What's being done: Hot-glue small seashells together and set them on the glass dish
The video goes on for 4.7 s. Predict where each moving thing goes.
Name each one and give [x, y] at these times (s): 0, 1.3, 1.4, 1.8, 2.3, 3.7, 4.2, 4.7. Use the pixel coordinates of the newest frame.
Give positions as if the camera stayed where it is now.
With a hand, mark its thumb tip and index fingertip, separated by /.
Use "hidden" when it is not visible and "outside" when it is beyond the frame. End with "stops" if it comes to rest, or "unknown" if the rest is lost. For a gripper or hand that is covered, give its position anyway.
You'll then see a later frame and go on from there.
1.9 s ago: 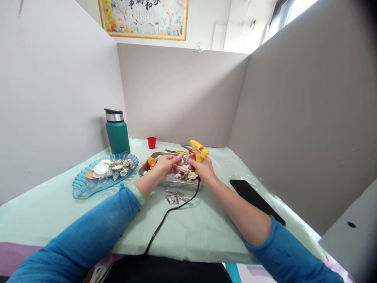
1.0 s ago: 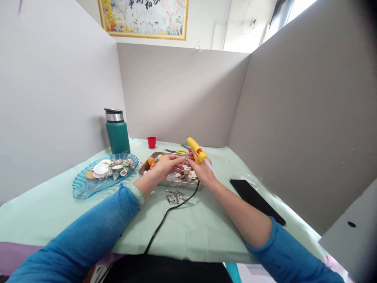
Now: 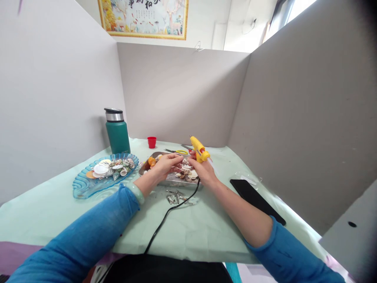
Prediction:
yellow hot glue gun: [200, 149] [196, 151] [196, 151] [196, 152] [193, 156] stops
small seashell cluster: [185, 159] [183, 160] [182, 159] [176, 156] [173, 154] stops
left hand: [185, 158]/[182, 160] [183, 157]/[183, 157] [181, 156]/[181, 157] [175, 151]/[174, 153] stops
right hand: [190, 160]/[191, 155] [185, 161]/[188, 157] [186, 160]/[187, 156] [188, 157]/[188, 162] [184, 162]/[182, 165] stops

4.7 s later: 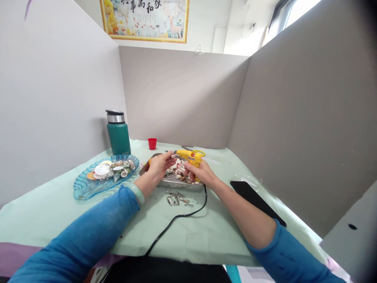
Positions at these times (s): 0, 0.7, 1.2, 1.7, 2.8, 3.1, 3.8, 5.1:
yellow hot glue gun: [193, 157] [192, 157] [191, 158] [192, 158] [192, 158] [192, 158] [192, 158] [198, 152]
small seashell cluster: [174, 156] [173, 156] [173, 156] [174, 156] [174, 157] [173, 156] [174, 156] [185, 158]
left hand: [173, 151]/[172, 153] [173, 152]/[172, 153] [173, 152]/[173, 153] [172, 152]/[173, 153] [174, 153]/[173, 154] [173, 152]/[172, 154] [174, 152]/[172, 154] [186, 154]/[186, 157]
right hand: [183, 163]/[184, 166] [183, 163]/[183, 166] [183, 163]/[183, 167] [183, 163]/[184, 167] [183, 163]/[184, 166] [182, 164]/[183, 167] [183, 164]/[184, 166] [187, 160]/[188, 158]

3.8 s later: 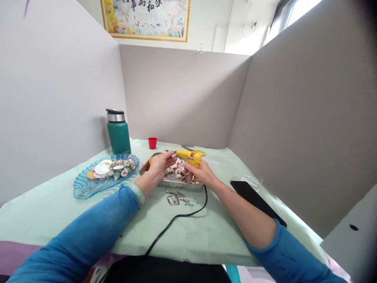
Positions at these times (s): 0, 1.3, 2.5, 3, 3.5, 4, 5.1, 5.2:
yellow hot glue gun: [192, 157] [199, 151] [203, 150] [204, 150] [203, 150] [201, 150] [204, 149] [204, 149]
small seashell cluster: [174, 156] [186, 157] stops
left hand: [174, 151]/[172, 153] [186, 153]/[186, 156] [186, 155]/[185, 158] [185, 154]/[185, 158] [190, 161]/[188, 157] [188, 159]/[190, 157] [187, 161]/[189, 165] [187, 162]/[189, 164]
right hand: [183, 163]/[184, 166] [187, 160]/[188, 158] [189, 157]/[194, 159] [190, 158]/[194, 159] [190, 159]/[193, 158] [189, 160]/[191, 159] [191, 157]/[194, 156] [191, 157]/[194, 156]

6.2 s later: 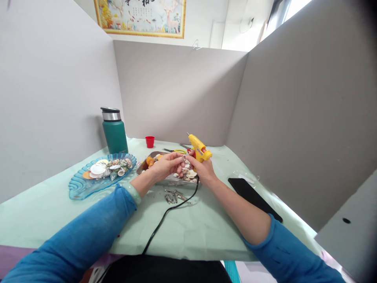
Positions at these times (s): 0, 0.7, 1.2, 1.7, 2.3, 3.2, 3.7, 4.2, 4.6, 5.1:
yellow hot glue gun: [200, 147] [201, 148] [197, 148] [195, 150] [192, 151] [199, 148] stops

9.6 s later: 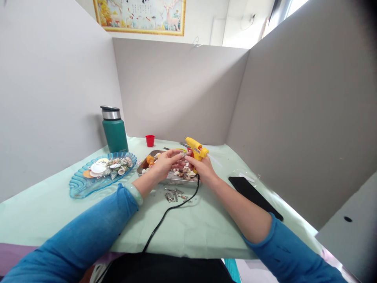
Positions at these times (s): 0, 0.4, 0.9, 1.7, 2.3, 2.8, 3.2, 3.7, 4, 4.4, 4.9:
yellow hot glue gun: [196, 148] [197, 148] [198, 148] [197, 148] [192, 152] stops
small seashell cluster: [184, 155] [184, 156] [185, 156] [184, 156] [175, 149] stops
left hand: [185, 155]/[184, 152] [187, 157]/[185, 154] [189, 161]/[187, 158] [187, 158]/[187, 154] [175, 150]/[176, 148] stops
right hand: [185, 156]/[189, 156] [187, 155]/[189, 156] [188, 154]/[190, 155] [188, 154]/[189, 157] [183, 157]/[184, 165] [181, 159]/[182, 165] [181, 160]/[181, 163] [181, 159]/[182, 164] stops

